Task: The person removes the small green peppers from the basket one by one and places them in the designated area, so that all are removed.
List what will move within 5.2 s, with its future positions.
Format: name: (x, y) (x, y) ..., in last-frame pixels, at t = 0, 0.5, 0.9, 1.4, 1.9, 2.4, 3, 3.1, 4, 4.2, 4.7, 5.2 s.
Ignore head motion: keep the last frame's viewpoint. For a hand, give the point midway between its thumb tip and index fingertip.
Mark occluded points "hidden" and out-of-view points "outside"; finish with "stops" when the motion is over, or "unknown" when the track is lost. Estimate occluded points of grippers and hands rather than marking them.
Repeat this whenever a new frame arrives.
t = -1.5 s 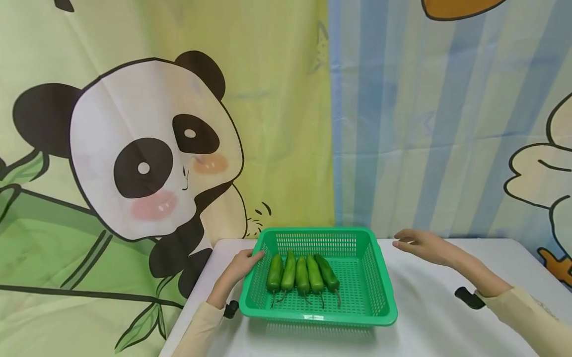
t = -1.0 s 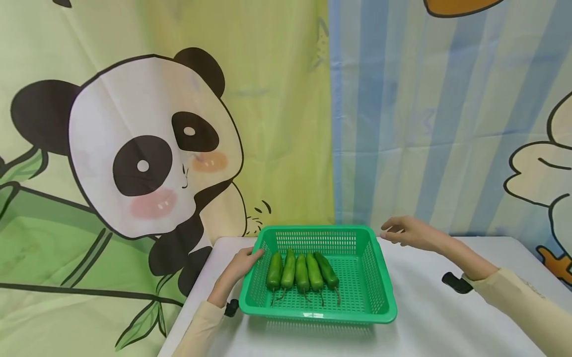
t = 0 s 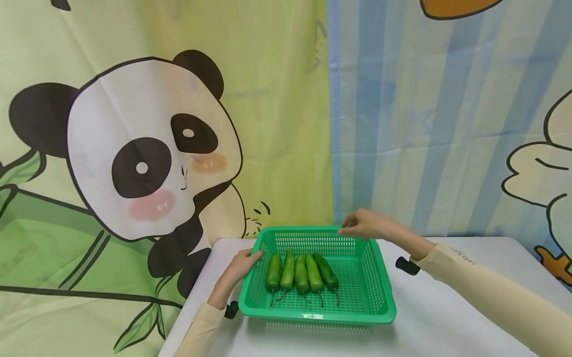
dark green pepper: (325, 271) (325, 271) (325, 271) (327, 272) (329, 271) (330, 269) (331, 265) (331, 265) (334, 253) (334, 251) (342, 247) (354, 241)
right hand: (338, 233) (320, 244) (317, 262) (319, 267) (321, 263) (325, 268) (327, 265) (326, 264) (329, 250) (331, 247) (341, 243) (353, 239)

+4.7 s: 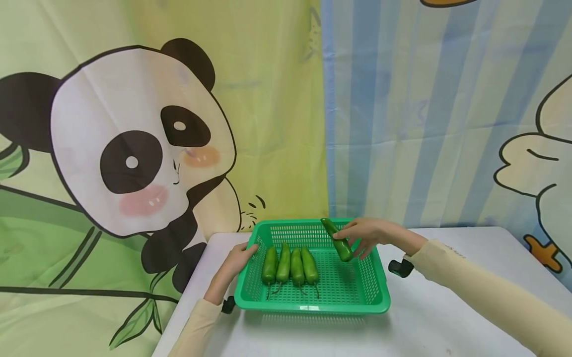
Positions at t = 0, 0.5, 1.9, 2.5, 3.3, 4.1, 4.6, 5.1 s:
dark green pepper: (338, 240) (350, 235) (397, 244) (402, 262) (398, 265) stops
right hand: (336, 236) (348, 232) (395, 243) (402, 261) (399, 263) (398, 260) (396, 248) (389, 239)

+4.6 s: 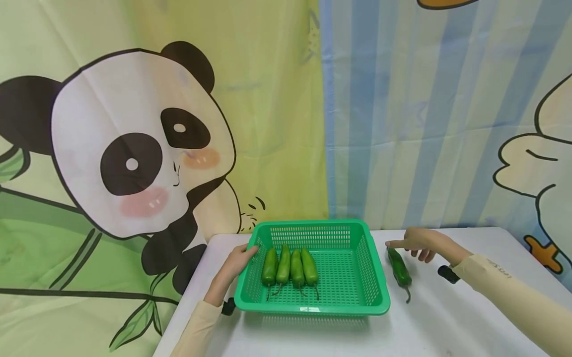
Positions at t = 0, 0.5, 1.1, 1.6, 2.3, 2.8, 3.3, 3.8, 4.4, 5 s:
right hand: (396, 249) (389, 240) (375, 228) (357, 227) (326, 244) (314, 252) (310, 258) (308, 260) (307, 258) (305, 255)

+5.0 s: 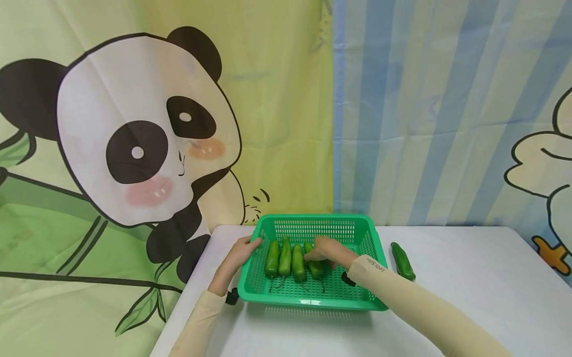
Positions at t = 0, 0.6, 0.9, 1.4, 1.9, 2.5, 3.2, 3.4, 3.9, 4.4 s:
green pepper: (315, 262) (317, 260) (319, 259) (321, 256) (329, 248) (343, 235) (369, 229) (379, 230) (410, 239) (421, 257)
right hand: (309, 249) (312, 252) (314, 252) (317, 255) (325, 247) (341, 233) (370, 224) (379, 226) (412, 237) (421, 256)

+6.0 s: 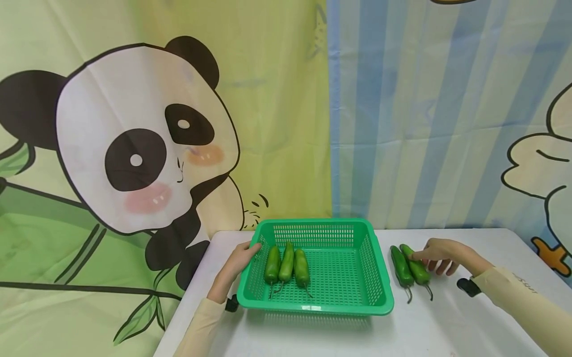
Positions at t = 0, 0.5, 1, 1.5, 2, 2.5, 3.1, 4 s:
right hand: (418, 262) (416, 256) (412, 244) (400, 231) (377, 219) (353, 223) (328, 243) (302, 259)

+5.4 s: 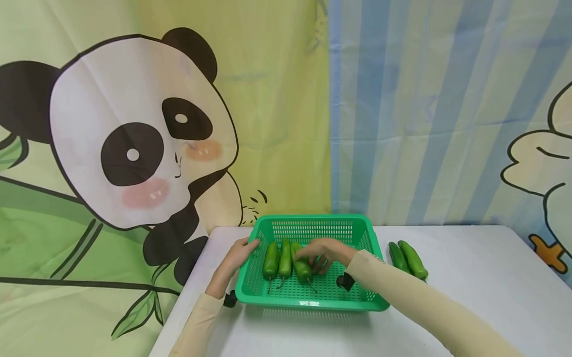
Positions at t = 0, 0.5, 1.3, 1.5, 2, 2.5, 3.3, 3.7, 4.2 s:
green pepper: (301, 263) (300, 258) (319, 242) (327, 235) (353, 222) (379, 232) (424, 244) (432, 258) (428, 259)
right hand: (297, 258) (296, 255) (317, 239) (326, 231) (354, 218) (379, 229) (425, 238) (431, 253) (426, 256)

